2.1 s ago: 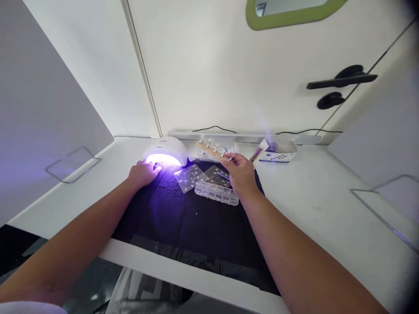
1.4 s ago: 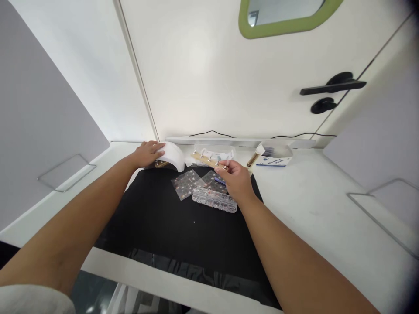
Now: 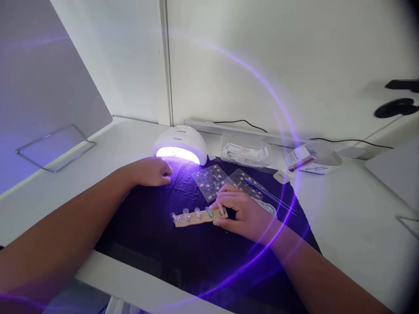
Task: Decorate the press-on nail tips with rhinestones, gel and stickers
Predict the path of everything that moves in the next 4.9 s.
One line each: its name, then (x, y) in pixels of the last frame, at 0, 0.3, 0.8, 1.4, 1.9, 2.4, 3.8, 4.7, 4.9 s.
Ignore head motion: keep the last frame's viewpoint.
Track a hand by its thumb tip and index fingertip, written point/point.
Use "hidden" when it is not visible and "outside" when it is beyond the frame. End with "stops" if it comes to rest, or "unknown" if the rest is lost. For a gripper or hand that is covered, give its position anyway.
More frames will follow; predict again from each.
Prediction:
wooden strip with nail tips: (200, 217) (198, 218) (195, 219) (197, 234) (197, 239) (189, 243) (182, 233) (204, 246) (204, 248)
left hand: (167, 180)/(157, 180) (164, 183)/(157, 185) (166, 183)/(156, 183) (168, 182)/(155, 180) (170, 181)/(157, 180) (173, 190)/(160, 189) (187, 212)/(202, 213) (177, 229)/(180, 226) (176, 233)/(178, 227)
right hand: (212, 221)/(210, 213) (211, 223)/(208, 214) (207, 225)/(206, 217) (215, 241)/(216, 236) (214, 246)/(216, 242) (207, 233)/(208, 233) (223, 199)/(224, 199) (236, 209)/(227, 207) (233, 210)/(230, 212)

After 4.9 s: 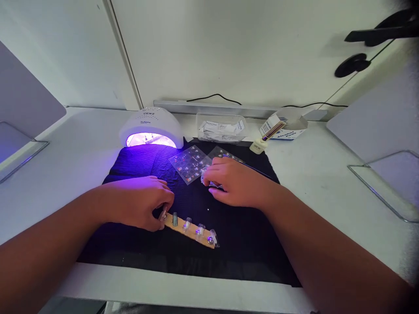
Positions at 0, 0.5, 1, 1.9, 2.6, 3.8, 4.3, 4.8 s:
wooden strip with nail tips: (187, 229) (190, 222) (189, 224) (188, 224) (176, 212) (172, 207) stops
left hand: (157, 222)/(159, 215) (161, 221)/(158, 215) (160, 220)/(157, 215) (158, 221)/(157, 215) (149, 211)/(148, 207) (146, 206)/(144, 202) stops
right hand: (212, 188)/(210, 190) (211, 203)/(213, 206) (209, 205)/(216, 214) (207, 206)/(216, 214) (207, 210)/(212, 211) (209, 208)/(213, 209) (206, 207)/(195, 169) (206, 208)/(193, 170)

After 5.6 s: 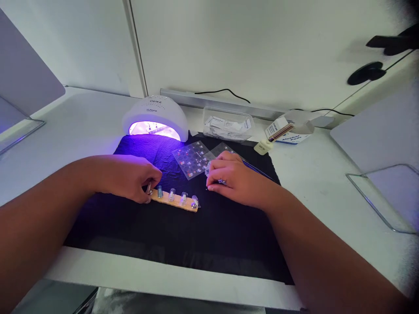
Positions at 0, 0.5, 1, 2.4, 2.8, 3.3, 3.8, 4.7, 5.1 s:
wooden strip with nail tips: (172, 199) (171, 199) (171, 199) (195, 200) stops
left hand: (145, 196)/(144, 192) (146, 196)/(145, 192) (145, 196)/(144, 193) (194, 189)/(198, 192) (189, 185)/(190, 192) (189, 181)/(189, 186) (182, 176)/(184, 178) (179, 179)/(182, 182) (179, 180)/(181, 184)
right hand: (208, 186)/(209, 190) (207, 188)/(213, 193) (206, 190)/(208, 191) (196, 192)/(203, 195) (195, 190)/(199, 191) (195, 191)/(193, 188) (203, 193)/(187, 179) (208, 195)/(185, 184) (209, 195)/(187, 186)

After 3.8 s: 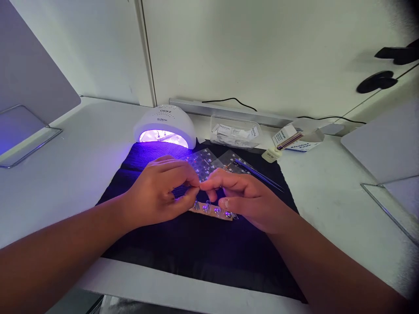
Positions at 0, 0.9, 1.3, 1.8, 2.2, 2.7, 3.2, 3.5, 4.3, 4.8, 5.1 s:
left hand: (194, 185)/(196, 188) (191, 188)/(194, 191) (191, 189)/(194, 193) (193, 185)/(197, 189) (199, 185)/(204, 185) (198, 183)/(202, 186) (197, 183)/(199, 186) (196, 184)/(199, 186) (198, 187)/(200, 188) (201, 186)/(205, 185) (202, 184)/(206, 184)
right hand: (215, 203)/(200, 189) (220, 205)/(198, 194) (221, 205)/(200, 195) (224, 204)/(200, 188) (225, 201)/(204, 184) (222, 201)/(200, 184) (221, 200)/(200, 186) (223, 200)/(201, 191) (227, 203)/(203, 189) (234, 204)/(205, 184) (234, 207)/(205, 183)

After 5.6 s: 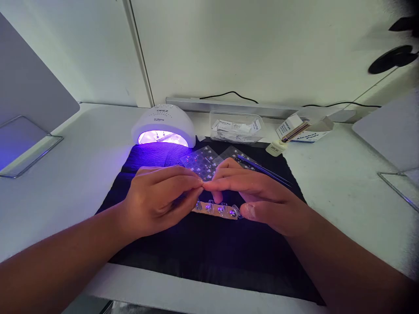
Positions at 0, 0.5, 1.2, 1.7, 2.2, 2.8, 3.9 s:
left hand: (201, 186)/(202, 187) (202, 191)/(203, 193) (201, 186)/(204, 188) (199, 187)/(201, 190) (193, 188)/(194, 192) (175, 176)/(169, 180) (172, 178)/(155, 180)
right hand: (236, 208)/(201, 186) (241, 210)/(207, 192) (235, 209)/(203, 189) (233, 207)/(202, 192) (232, 195)/(207, 184) (239, 174)/(251, 179) (267, 171)/(263, 171)

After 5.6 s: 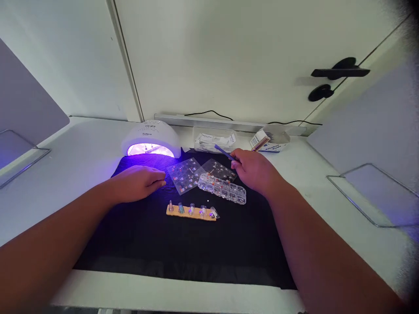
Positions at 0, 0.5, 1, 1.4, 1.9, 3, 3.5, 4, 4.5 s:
blue tweezers: (236, 160) (234, 156) (240, 149) (241, 150) (232, 155) (223, 161) (229, 163) (232, 161) (227, 166)
clear nail sticker sheet: (186, 175) (186, 175) (186, 175) (186, 175) (188, 176) (188, 175) (192, 176) (191, 170) (192, 166)
left hand: (164, 183)/(154, 188) (171, 185)/(174, 181) (180, 191)/(182, 163) (182, 192)/(185, 165) (183, 191)/(186, 166) (184, 190)/(183, 156) (175, 176)/(177, 149) (175, 173)/(176, 160) (176, 173)/(170, 165)
right hand: (234, 161)/(229, 159) (232, 158)/(226, 156) (231, 156)/(226, 154) (232, 147)/(234, 148) (225, 150)/(226, 155) (218, 157)/(213, 161) (228, 158)/(218, 162) (230, 158)/(219, 160) (223, 165)/(213, 164)

